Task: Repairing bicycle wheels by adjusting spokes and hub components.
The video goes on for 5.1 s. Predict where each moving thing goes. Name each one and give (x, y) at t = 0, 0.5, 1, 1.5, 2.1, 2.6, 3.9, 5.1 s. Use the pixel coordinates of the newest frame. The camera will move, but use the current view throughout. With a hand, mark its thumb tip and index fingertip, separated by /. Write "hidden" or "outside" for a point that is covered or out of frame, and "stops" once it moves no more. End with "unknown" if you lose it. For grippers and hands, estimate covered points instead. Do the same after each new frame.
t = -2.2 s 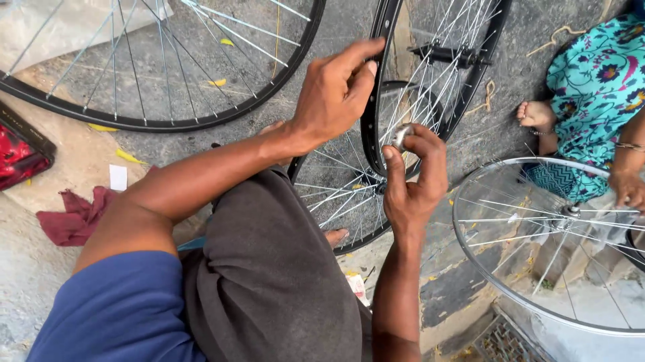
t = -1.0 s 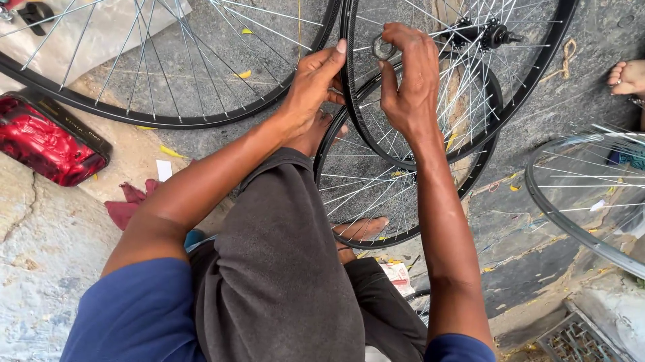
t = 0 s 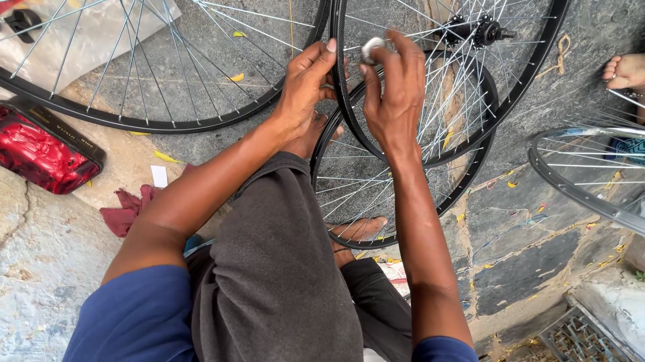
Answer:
round metal spoke wrench: (373, 50) (374, 46) (363, 44) (358, 41) (357, 46) (364, 46) stops
black-rimmed bicycle wheel: (466, 31) (464, 29) (466, 30) (471, 21) (471, 29) (469, 32) (461, 35) (451, 34)
left hand: (331, 46)/(343, 64) (330, 47)/(339, 63) (328, 49)/(352, 34) (328, 46)/(347, 42) (336, 44)/(348, 50) (336, 49)/(347, 52) (335, 44)/(345, 54) (324, 42)/(335, 42)
right hand: (365, 61)/(374, 51) (358, 57)/(377, 46) (355, 52)/(377, 31) (358, 51)/(363, 23) (362, 55)/(367, 40) (356, 68)/(360, 42) (358, 68)/(361, 21) (355, 52)/(365, 34)

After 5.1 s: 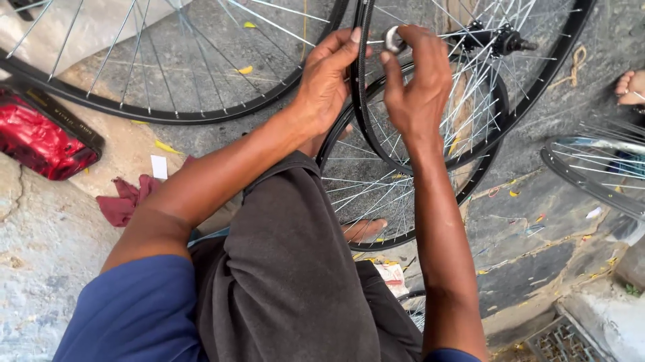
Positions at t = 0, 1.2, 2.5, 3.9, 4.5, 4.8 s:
round metal spoke wrench: (395, 39) hidden hidden (367, 125) (368, 125) (371, 117)
black-rimmed bicycle wheel: (487, 39) (478, 37) (478, 37) (486, 59) stops
left hand: (353, 36)/(363, 37) (348, 31)/(355, 41) (348, 29)/(355, 44) (354, 46)/(353, 72) stops
right hand: (385, 49)/(399, 32) (377, 92)/(384, 79) (378, 90)/(386, 73) (368, 128)/(384, 109) (363, 140)/(376, 131) (370, 135)/(380, 123)

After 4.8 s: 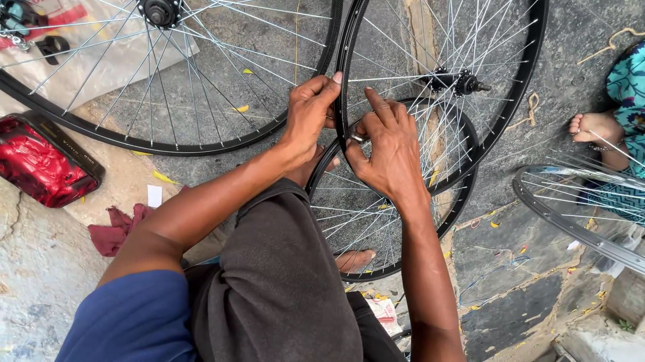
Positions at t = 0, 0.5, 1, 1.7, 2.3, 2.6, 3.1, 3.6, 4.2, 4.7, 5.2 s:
round metal spoke wrench: (357, 135) (362, 115) (415, 119) (410, 111) (369, 69) (354, 71) (355, 75) (352, 77) (441, 115) (373, 66) (495, 46)
black-rimmed bicycle wheel: (450, 81) (461, 75) (463, 70) (470, 69) (462, 64) (461, 69) (458, 69) (453, 72) (473, 64) (461, 55) (469, 37)
left hand: (338, 77)/(337, 102) (337, 74)/(341, 97) (329, 77)/(309, 52) (337, 79)/(335, 75) (333, 63)/(341, 69) (335, 71)/(345, 77) (335, 72)/(345, 78) (336, 75)/(349, 69) (348, 117)/(339, 88) (317, 94)/(309, 74) (326, 98)/(323, 96)
right hand: (357, 150)/(365, 139) (354, 127)/(363, 123) (394, 124)/(413, 126) (392, 117)/(407, 113) (372, 67)/(380, 48) (353, 96)/(354, 55) (355, 78)/(363, 70) (352, 90)/(356, 80) (433, 118)/(452, 120) (358, 81)/(368, 71) (482, 49)/(510, 36)

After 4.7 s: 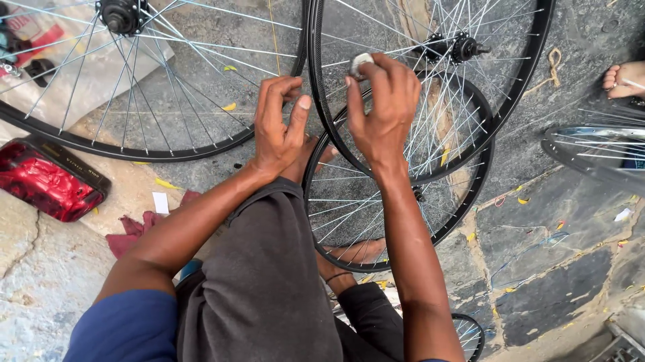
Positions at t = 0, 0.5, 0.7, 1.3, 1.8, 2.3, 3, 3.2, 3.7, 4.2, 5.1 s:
round metal spoke wrench: (362, 66) (496, 31) (487, 33) (479, 33) hidden hidden hidden hidden (466, 282) (442, 252) (414, 208)
black-rimmed bicycle wheel: (447, 48) (457, 27) (460, 29) (454, 29) (463, 45) hidden hidden hidden outside hidden hidden
black-rimmed bicycle wheel: (407, 189) (407, 189) (407, 189) (407, 189) (407, 189) (407, 189) (407, 189) (485, 158) (612, 333) outside (521, 260)
left hand: (306, 101)/(296, 81) (316, 103)/(315, 102) (322, 110)/(320, 121) (318, 108)/(319, 122) (395, 28)/(382, 3) (289, 11)/(283, 23) (292, 51)/(299, 66) (335, 78)/(334, 82) (416, 116)/(411, 88) (536, 218)/(501, 204) (365, 146)/(369, 109)
right hand: (348, 83)/(357, 72) (481, 36)/(512, 19) (473, 35)/(500, 23) (463, 34)/(485, 30) (527, 173)/(532, 170) (441, 179)/(464, 172) (387, 211)/(385, 214) (397, 212)/(392, 217) (479, 288)/(475, 288) (458, 263)/(451, 253) (398, 213)/(419, 213)

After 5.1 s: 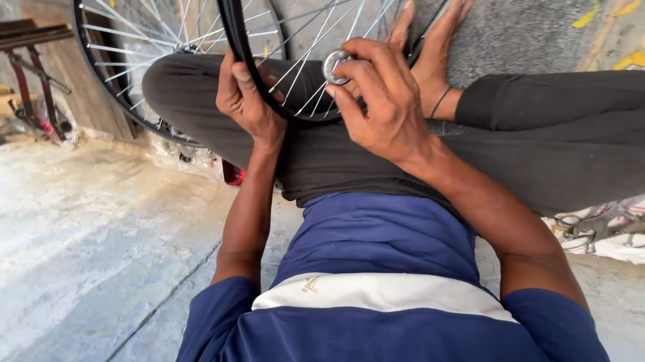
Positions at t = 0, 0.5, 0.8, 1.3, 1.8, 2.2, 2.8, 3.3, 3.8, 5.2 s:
round metal spoke wrench: (338, 67) (338, 59) (366, 54) (299, 44) (279, 32) (277, 33) (278, 35) (284, 38) (305, 64) (301, 56)
black-rimmed bicycle wheel: (333, 20) (344, 2) outside outside outside outside outside outside outside outside
left hand: (236, 70)/(235, 40) (232, 34)/(269, 30) (267, 82)/(263, 58) (260, 62)/(258, 34) (242, 43)/(255, 42) (229, 23)/(247, 31) (236, 39)/(248, 43) (226, 10)/outside (276, 59)/(292, 72) (274, 60)/(286, 53)
right hand: (331, 87)/(343, 68) (333, 88)/(344, 66) (353, 74)/(370, 53) (300, 66)/(312, 23) (285, 55)/(284, 35) (275, 48)/(272, 10) (286, 69)/(283, 35) (283, 59)/(294, 41) (314, 56)/(315, 19) (305, 76)/(296, 47)

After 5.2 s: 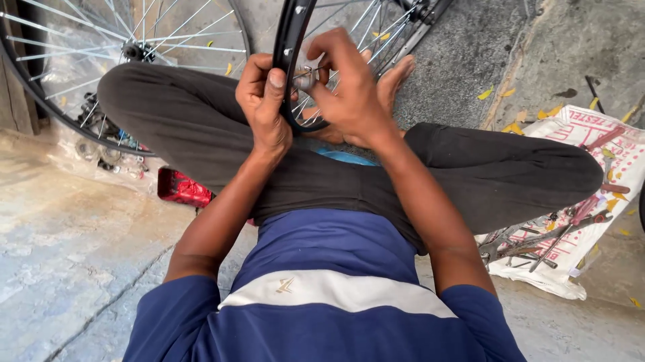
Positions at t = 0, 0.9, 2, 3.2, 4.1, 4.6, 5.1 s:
round metal spoke wrench: (305, 77) (288, 26) (264, 40) (273, 39) (278, 40) (273, 47) (280, 50)
black-rimmed bicycle wheel: (373, 18) (361, 22) (350, 17) (357, 19) (357, 22) (327, 44) (357, 29)
left hand: (280, 77)/(286, 73) (250, 42)/(256, 66) (231, 41)/(237, 28) (239, 40)/(239, 34) (243, 46)/(255, 71) (251, 39)/(249, 30) (256, 36)/(262, 36)
right hand: (306, 95)/(302, 69) (288, 47)/(302, 22) (265, 44)/(269, 16) (278, 75)/(272, 40) (297, 47)/(299, 6) (287, 65)/(284, 43) (291, 46)/(296, 16)

